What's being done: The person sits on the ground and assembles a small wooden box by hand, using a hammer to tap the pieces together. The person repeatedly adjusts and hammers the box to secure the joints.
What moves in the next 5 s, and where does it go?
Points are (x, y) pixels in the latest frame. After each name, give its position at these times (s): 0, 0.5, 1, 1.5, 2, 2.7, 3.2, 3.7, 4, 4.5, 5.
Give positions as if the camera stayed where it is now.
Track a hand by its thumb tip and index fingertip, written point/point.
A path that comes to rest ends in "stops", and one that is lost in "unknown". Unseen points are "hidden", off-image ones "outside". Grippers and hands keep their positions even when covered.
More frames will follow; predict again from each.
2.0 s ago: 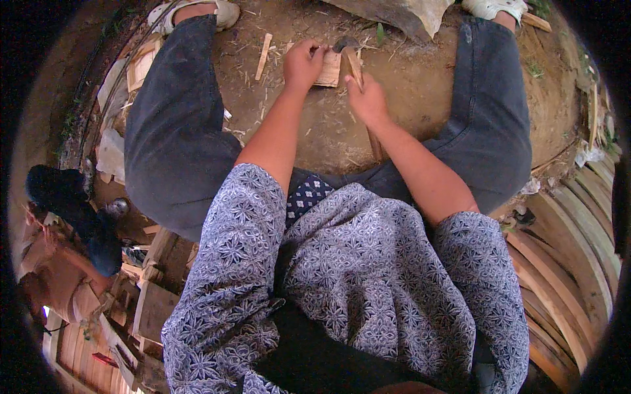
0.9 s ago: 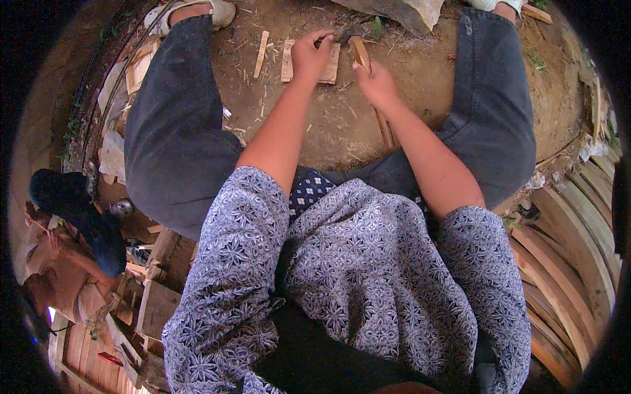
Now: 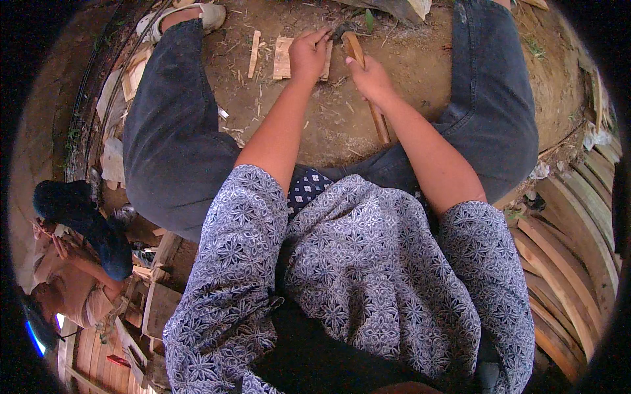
claw hammer with wooden handle: (362, 65) (363, 65) (363, 66) (368, 56) (364, 63) (372, 48) (365, 61) (368, 46) (367, 45) (367, 60) (370, 60)
left hand: (325, 39)/(327, 31) (329, 41)/(331, 31) (332, 42)/(323, 26) (332, 43)/(319, 28) (332, 42)/(320, 27) (333, 69)/(276, 38) stops
right hand: (348, 59)/(354, 69) (349, 59)/(353, 71) (349, 58)/(358, 66) (349, 52)/(358, 57) (349, 59)/(358, 63) (356, 40)/(365, 45) (351, 58)/(360, 54) (349, 52)/(359, 42) (349, 49)/(362, 33) (349, 62)/(360, 60) (356, 58)/(363, 64)

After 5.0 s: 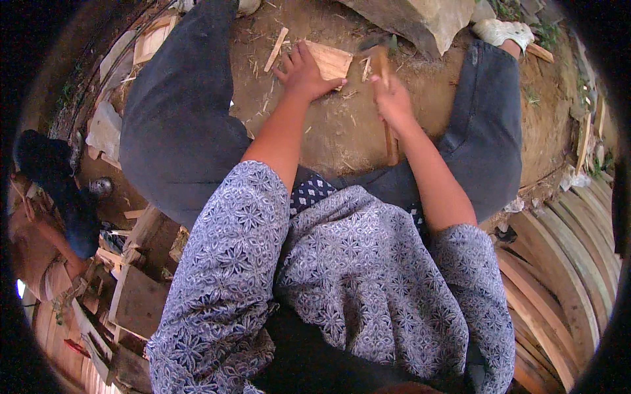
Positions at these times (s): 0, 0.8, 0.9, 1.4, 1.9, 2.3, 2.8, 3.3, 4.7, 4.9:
claw hammer with wooden handle: (385, 81) (376, 82) (385, 84) (377, 84) (380, 86) (373, 82) (424, 67) (434, 70) (424, 68) (413, 64)
small wooden box: hidden (326, 64) (326, 64) (327, 64) (327, 64) (325, 64) (348, 47) (371, 68) (358, 75) (345, 67)
right hand: (372, 76)/(376, 83) (369, 84)/(378, 83) (370, 87)/(380, 84) (362, 86)/(371, 84) (367, 86)/(376, 86) (365, 87)/(374, 85) (418, 51)/(409, 60) (418, 56)/(412, 55) (415, 51)/(402, 59) (416, 49)/(394, 55)

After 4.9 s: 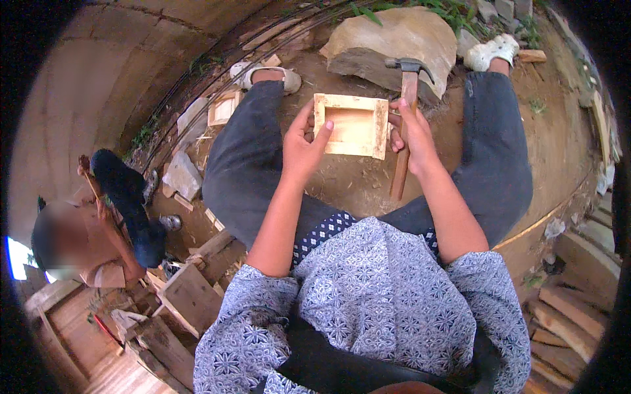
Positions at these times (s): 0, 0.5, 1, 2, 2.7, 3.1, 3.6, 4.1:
claw hammer with wooden handle: (407, 113) (390, 131) (392, 135) (382, 133) (397, 132) stops
small wooden box: (351, 126) (270, 116) (209, 172) (343, 147) (363, 133) stops
left hand: (330, 122)/(314, 100) (252, 135)/(262, 117) (213, 166)/(250, 134) (322, 154)/(309, 145) (154, 366)/(148, 363) (156, 351)/(155, 352) (149, 368)/(145, 365) (324, 126)/(320, 128)
right hand: (403, 100)/(394, 110) (383, 114)/(379, 127) (387, 115)/(383, 128) (372, 121)/(366, 119) (378, 121)/(378, 122) (381, 119)/(383, 119) (390, 118)/(389, 114) (387, 117)/(388, 123)

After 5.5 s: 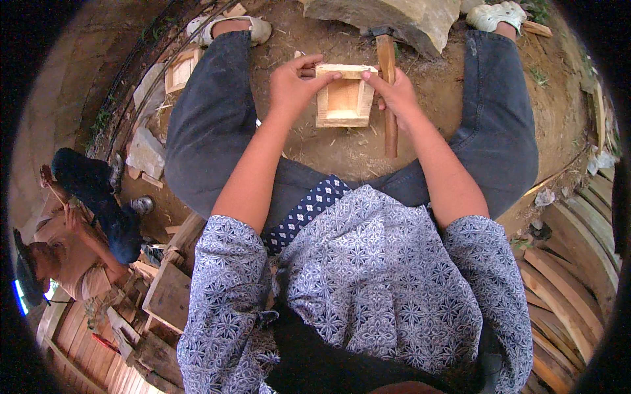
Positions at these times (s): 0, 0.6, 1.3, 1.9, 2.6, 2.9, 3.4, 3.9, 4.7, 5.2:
claw hammer with wooden handle: (388, 84) (385, 100) (386, 99) (392, 95) (394, 93) (396, 93) (387, 86) stops
small wooden box: (344, 96) (362, 87) (343, 80) (338, 88) (340, 98) (343, 87) (341, 76) (345, 80) stops
left hand: (335, 76)/(321, 62) (331, 62)/(324, 49) (313, 66)/(320, 57) (317, 62)/(325, 67) (318, 70)/(327, 66) (312, 68)/(317, 50) (315, 79)/(319, 58) (309, 74)/(309, 69) (317, 79)/(314, 72) (307, 104)/(302, 99)
right hand: (362, 73)/(374, 72) (372, 70)/(363, 82) (372, 70)/(369, 86) (374, 64)/(377, 77) (386, 57)/(373, 73) (380, 61)/(374, 73) (358, 78)/(376, 69) (359, 82)/(374, 76) stops

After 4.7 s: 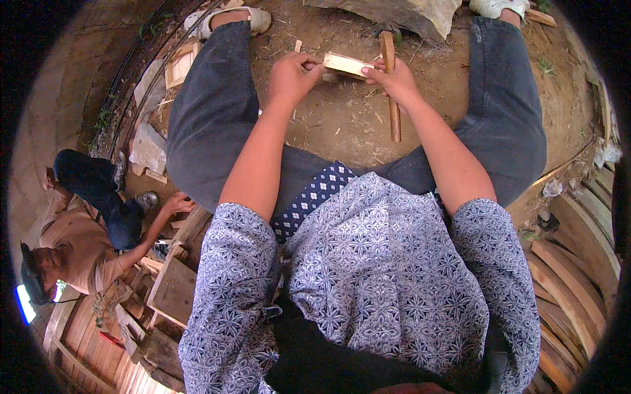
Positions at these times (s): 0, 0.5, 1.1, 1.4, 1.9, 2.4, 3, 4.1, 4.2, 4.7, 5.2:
claw hammer with wooden handle: (390, 77) (391, 76) (390, 77) (390, 76) (393, 74) (395, 71) (394, 70) (391, 63) (387, 68) (372, 74) (378, 73)
small metal nail: (321, 65) hidden hidden hidden (306, 46) (328, 40) (331, 42) (331, 46) (333, 45) stops
left hand: (319, 67)/(315, 60) (310, 93)/(305, 88) (314, 92)/(305, 89) (311, 92)/(303, 87) (309, 51)/(305, 47) (325, 43)/(325, 38) (328, 45)/(328, 40) (332, 49)/(329, 45) stops
right hand: (362, 69)/(378, 64) (363, 69)/(378, 65) (361, 71)/(376, 65) (361, 70)/(376, 65) (365, 63)/(380, 61) (370, 56)/(382, 58) (369, 58)/(382, 59) (377, 48)/(381, 49) (370, 53)/(372, 53) (358, 65)/(360, 60) (359, 65)/(359, 60)

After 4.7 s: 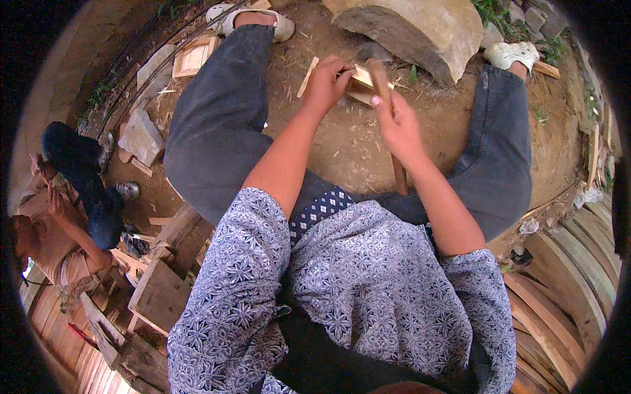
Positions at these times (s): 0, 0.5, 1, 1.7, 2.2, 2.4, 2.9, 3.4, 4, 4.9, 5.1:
claw hammer with wooden handle: (385, 106) (392, 106) (388, 110) (396, 98) (387, 105) (401, 101) (395, 107) (397, 105) (387, 105) (394, 105) (389, 106)
small wooden box: (364, 86) (363, 85) (369, 87) (366, 85) (367, 87) (369, 87) (359, 88) (336, 69) (339, 74) stops
left hand: (351, 73)/(347, 69) (351, 72)/(347, 68) (355, 70)/(349, 67) (354, 70)/(347, 69) (355, 70)/(349, 69) (356, 71)/(349, 67) (380, 93)/(363, 88) (345, 79)/(328, 66) (346, 84)/(333, 75) (351, 66)/(342, 58) (348, 65)/(341, 60)
right hand: (376, 96)/(376, 91) (376, 97)/(375, 90) (377, 99)/(378, 102) (386, 84)/(383, 90) (379, 94)/(381, 99) (388, 86)/(386, 91) (388, 93)/(386, 96) (386, 91)/(383, 100) (379, 92)/(378, 100) (389, 93)/(386, 104) (381, 95)/(379, 106)

